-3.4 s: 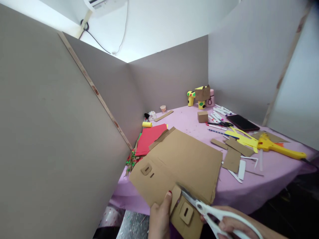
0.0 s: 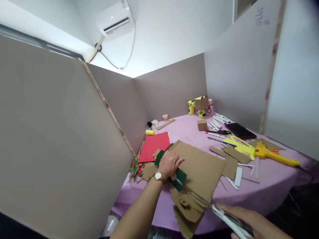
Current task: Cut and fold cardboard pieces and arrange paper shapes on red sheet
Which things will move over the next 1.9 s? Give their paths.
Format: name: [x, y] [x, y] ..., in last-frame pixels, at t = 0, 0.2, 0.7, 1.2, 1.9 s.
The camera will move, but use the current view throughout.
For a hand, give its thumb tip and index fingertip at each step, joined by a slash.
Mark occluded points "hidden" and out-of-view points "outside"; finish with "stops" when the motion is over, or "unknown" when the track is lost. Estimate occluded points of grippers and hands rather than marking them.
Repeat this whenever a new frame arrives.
white-handled scissors: hidden [220, 199] [211, 198] [211, 200] [211, 195]
large brown cardboard sheet: [194, 174] [196, 169] [193, 167] [191, 167] [190, 164]
left hand: [184, 160]/[178, 164] [182, 155]/[177, 161] [187, 161]/[182, 168] stops

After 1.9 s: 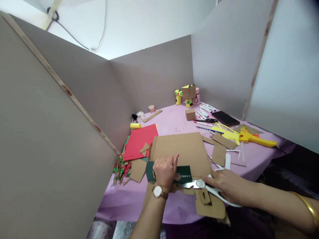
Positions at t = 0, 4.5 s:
large brown cardboard sheet: [181, 158] [177, 164]
left hand: [177, 157]/[173, 165] [197, 203]/[190, 199]

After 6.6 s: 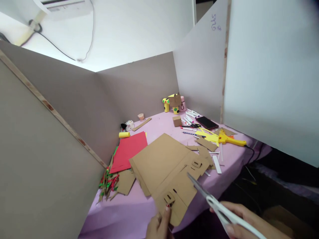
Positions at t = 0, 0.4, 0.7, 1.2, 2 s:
white-handled scissors: [215, 204] [212, 189] [212, 191] [201, 210] [197, 211]
right hand: [226, 227]/[211, 209] [212, 200]/[206, 192] [211, 203]/[205, 194] [209, 228]/[201, 226] [199, 226]/[205, 231]

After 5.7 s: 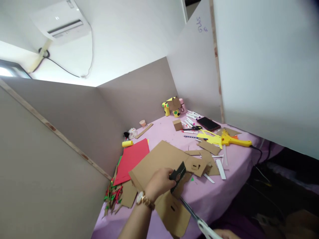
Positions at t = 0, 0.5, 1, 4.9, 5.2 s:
white-handled scissors: hidden hidden [176, 199] [194, 176] [191, 167]
large brown cardboard sheet: [160, 169] [146, 143] [138, 140] [127, 133] [139, 138]
small cardboard piece with green printed side: hidden [153, 151] [145, 154] [132, 156] [136, 160]
left hand: [171, 183]/[177, 181] [152, 160]/[155, 163] [150, 162]/[151, 165] [136, 163]/[136, 161] [140, 166]/[141, 164]

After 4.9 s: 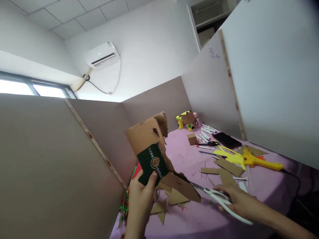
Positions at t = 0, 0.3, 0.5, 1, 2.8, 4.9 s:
white-handled scissors: [213, 195] [210, 183] stops
large brown cardboard sheet: [150, 143] [158, 149] [168, 151] [171, 160] [182, 162] [169, 144]
small cardboard piece with green printed side: [153, 164] [156, 168] [168, 172] [175, 191] [171, 210] [174, 214]
left hand: [157, 171]/[156, 170] [160, 174]/[160, 173] [173, 181]/[174, 180] [178, 181]/[181, 178] [176, 203]/[170, 195] [173, 215]/[173, 203]
right hand: [219, 207]/[210, 193] [200, 183]/[198, 171] [180, 164]/[177, 155] [176, 157]/[174, 152] [192, 157]/[191, 153] [174, 151]/[172, 151]

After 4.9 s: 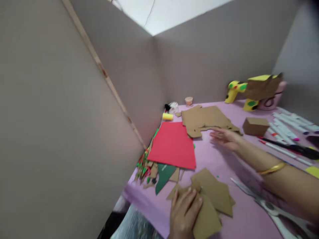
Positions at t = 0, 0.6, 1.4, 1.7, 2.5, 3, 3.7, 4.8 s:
small cardboard piece with green printed side: [202, 216] outside [247, 168] [243, 170] [241, 160] [245, 159] [286, 159] [314, 166]
left hand: [198, 213]/[203, 202] outside/[249, 238] [240, 156]/[232, 151] [236, 158]/[231, 152] [234, 158]/[226, 153] [230, 161]/[238, 161] [218, 152]/[214, 147] [224, 151]/[217, 148]
right hand: [215, 130]/[212, 129] [264, 221]/[243, 193] [269, 157]/[261, 159] [256, 161]/[253, 167] [258, 158]/[248, 153] [276, 150]/[253, 152] outside outside/[316, 166]

